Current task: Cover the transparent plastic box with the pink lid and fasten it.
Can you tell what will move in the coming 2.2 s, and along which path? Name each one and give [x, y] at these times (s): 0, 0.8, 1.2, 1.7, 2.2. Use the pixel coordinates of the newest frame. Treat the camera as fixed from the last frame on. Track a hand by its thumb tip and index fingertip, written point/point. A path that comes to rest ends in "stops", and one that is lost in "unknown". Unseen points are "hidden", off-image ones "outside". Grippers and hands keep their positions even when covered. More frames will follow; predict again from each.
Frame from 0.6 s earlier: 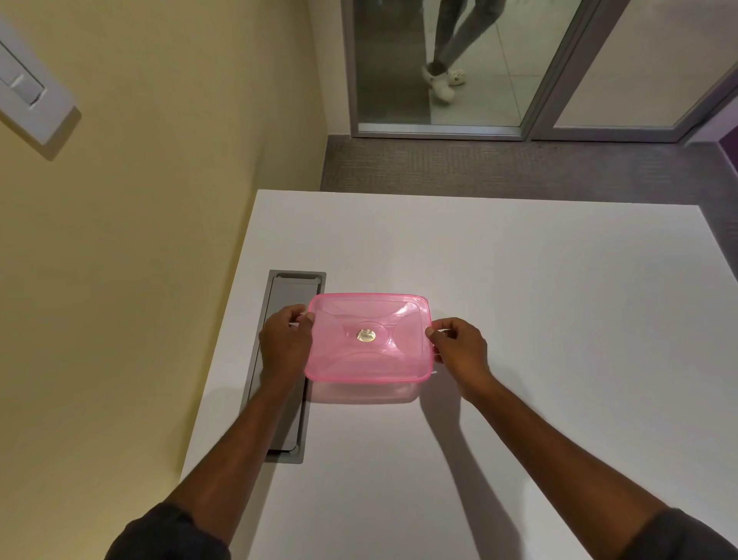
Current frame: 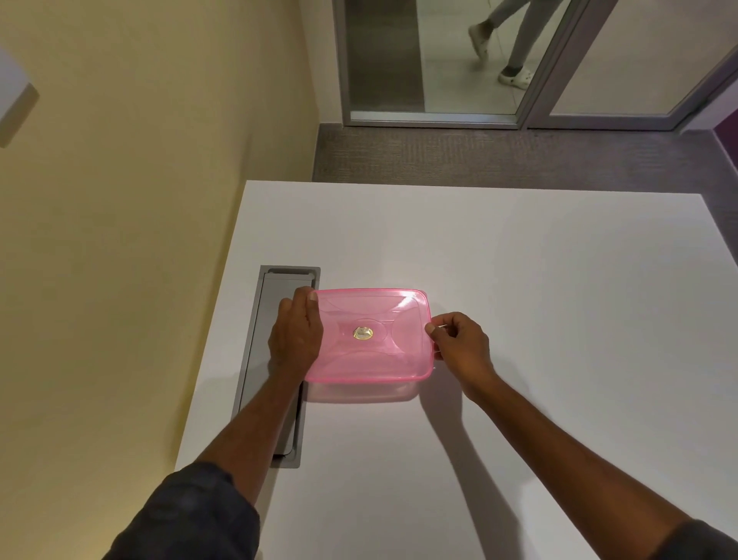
left hand: [307, 295]/[310, 298] [307, 296]/[310, 296] [309, 295]/[312, 295] [303, 303]/[297, 324] [299, 307]/[297, 338]
right hand: [432, 327]/[433, 328] [408, 295]/[420, 301] [409, 300]/[421, 302] [416, 298]/[430, 322] [429, 306]/[435, 330]

